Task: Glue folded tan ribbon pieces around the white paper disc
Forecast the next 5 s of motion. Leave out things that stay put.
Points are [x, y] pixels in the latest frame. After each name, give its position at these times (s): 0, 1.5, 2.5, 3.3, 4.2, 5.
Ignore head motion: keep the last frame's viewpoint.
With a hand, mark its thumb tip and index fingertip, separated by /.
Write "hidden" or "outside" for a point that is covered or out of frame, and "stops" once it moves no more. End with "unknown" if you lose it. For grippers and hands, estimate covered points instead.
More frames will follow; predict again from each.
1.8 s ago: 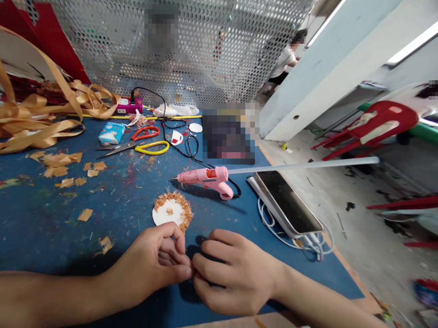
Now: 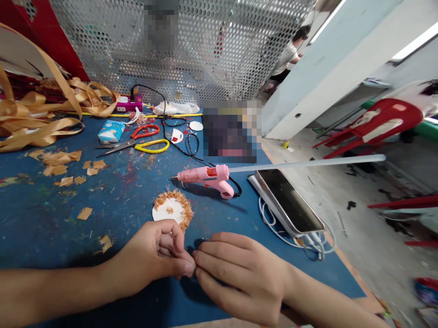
small tan ribbon piece: [92, 171] [92, 171] [92, 171] [92, 171] hidden [108, 139]
small tan ribbon piece: [99, 164] [99, 164] [99, 164] [98, 166] [101, 156] [115, 158]
left hand: [202, 279]/[177, 252] [195, 277]/[195, 274] [190, 274]/[192, 285] [101, 165]/[98, 163] [103, 153]/[104, 148] [106, 138]/[107, 139]
right hand: [206, 282]/[199, 276] [211, 286]/[196, 280] [209, 285]/[197, 280] [204, 271]/[191, 264] [203, 268]/[190, 260] [203, 267]/[191, 262]

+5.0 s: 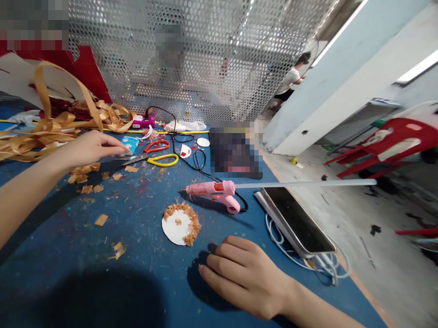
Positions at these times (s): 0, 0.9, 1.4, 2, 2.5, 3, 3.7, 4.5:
pink hot glue gun: [215, 190] [215, 190] [215, 190] [252, 229] [227, 248] [225, 248] [227, 249] [228, 249]
white paper disc with tan ribbon trim: [180, 223] [169, 213] stops
small tan ribbon piece: [129, 153] [172, 287] [181, 258] stops
left hand: [126, 151]/[126, 152] [168, 281]/[173, 299] [178, 249]/[170, 252] [168, 278]/[175, 265] [167, 276]/[174, 259] [166, 280]/[175, 258] [168, 277]/[174, 259] [167, 277]/[174, 260]
right hand: [212, 277]/[200, 273] [195, 299]/[178, 254] [222, 204]/[233, 200] [226, 222]/[241, 228] [223, 227]/[229, 239] stops

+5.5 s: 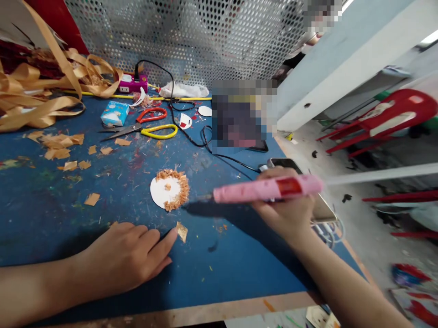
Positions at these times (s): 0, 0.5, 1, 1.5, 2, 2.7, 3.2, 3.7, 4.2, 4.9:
pink hot glue gun: [274, 190] [225, 153] stops
left hand: [168, 252]/[175, 234] [170, 254]/[178, 232] [168, 253]/[176, 233] [163, 254]/[173, 234] [165, 247]/[170, 238] [179, 234]/[176, 227] [179, 230]/[165, 213] [184, 228]/[163, 213] [182, 227]/[164, 220] [179, 238]/[172, 229]
right hand: [246, 184]/[255, 191] [235, 173]/[240, 165] [194, 227]/[190, 225] [181, 221]/[177, 223] [182, 223]/[182, 224] [190, 224]/[189, 230] [197, 228]/[194, 234] [198, 239]/[186, 242] [194, 236]/[188, 243] [190, 238]/[205, 234]

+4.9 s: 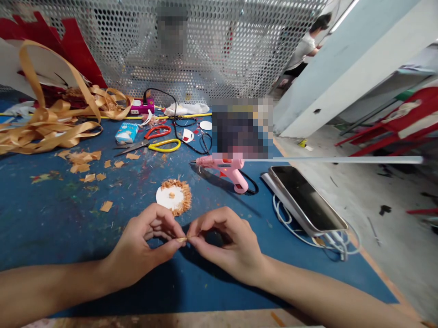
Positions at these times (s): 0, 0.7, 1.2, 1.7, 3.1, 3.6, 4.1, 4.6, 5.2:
white paper disc with tan ribbon trim: [173, 197] [173, 197] [173, 197] [173, 197] [174, 199] [176, 205] stops
small tan ribbon piece: [185, 240] [182, 246] [181, 251] hidden hidden hidden hidden [178, 228] [183, 246]
left hand: [181, 240]/[174, 231] [177, 246]/[175, 237] [172, 249]/[176, 244] [178, 253]/[177, 250] [152, 223]/[167, 199] [146, 213]/[164, 216] [152, 211]/[162, 210] [172, 229]/[167, 210] [175, 247]/[182, 226]
right hand: [191, 239]/[203, 234] [190, 247]/[194, 247] [190, 255]/[186, 265] [187, 262]/[186, 274] [242, 175]/[248, 180] [226, 180]/[233, 170] [225, 182]/[232, 170] [228, 206]/[234, 209] [189, 245]/[184, 249]

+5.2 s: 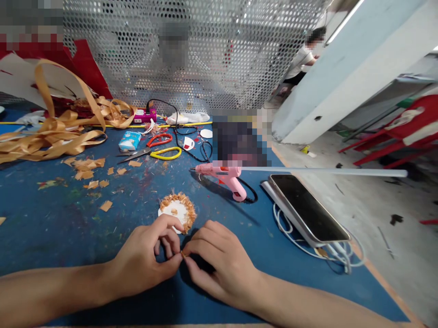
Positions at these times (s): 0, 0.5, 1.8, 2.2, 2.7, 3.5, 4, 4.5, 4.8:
small tan ribbon piece: [183, 254] [187, 247] [175, 211] [176, 206] [180, 208] [184, 208] [180, 205] [174, 210] [172, 213]
left hand: [175, 255]/[182, 233] [178, 256]/[183, 237] [169, 326]/[164, 323] outside/[174, 321] outside/[176, 318] [172, 327]/[170, 323] [171, 324]/[178, 321] [174, 278]/[173, 287] [162, 218]/[169, 212]
right hand: [188, 254]/[184, 257] [194, 245]/[190, 253] [180, 212]/[179, 214] [186, 210]/[178, 212] [184, 208]/[181, 194] [188, 208]/[189, 192] [184, 208]/[186, 193] [177, 211]/[178, 196] [175, 212]/[179, 211]

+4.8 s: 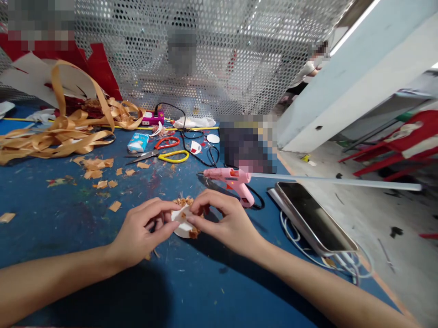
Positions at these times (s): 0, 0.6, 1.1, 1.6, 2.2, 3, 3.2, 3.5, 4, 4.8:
small tan ribbon piece: [184, 216] hidden hidden hidden hidden [183, 229] [183, 230] [182, 231] [182, 233] hidden
left hand: [174, 221]/[181, 215] [187, 246]/[181, 250] [188, 263]/[178, 262] [188, 264]/[177, 263] [186, 252]/[176, 254] [176, 227]/[181, 232] [178, 229]/[185, 233] [177, 230]/[182, 237] [176, 231]/[179, 239] [173, 208]/[175, 214]
right hand: [188, 215]/[192, 214] [191, 245]/[187, 246] [189, 269]/[186, 263] [189, 274]/[184, 268] [189, 254]/[187, 253] [189, 226]/[191, 234] [187, 228]/[188, 236] [186, 229]/[190, 239] [185, 232]/[187, 240] [188, 228]/[190, 239]

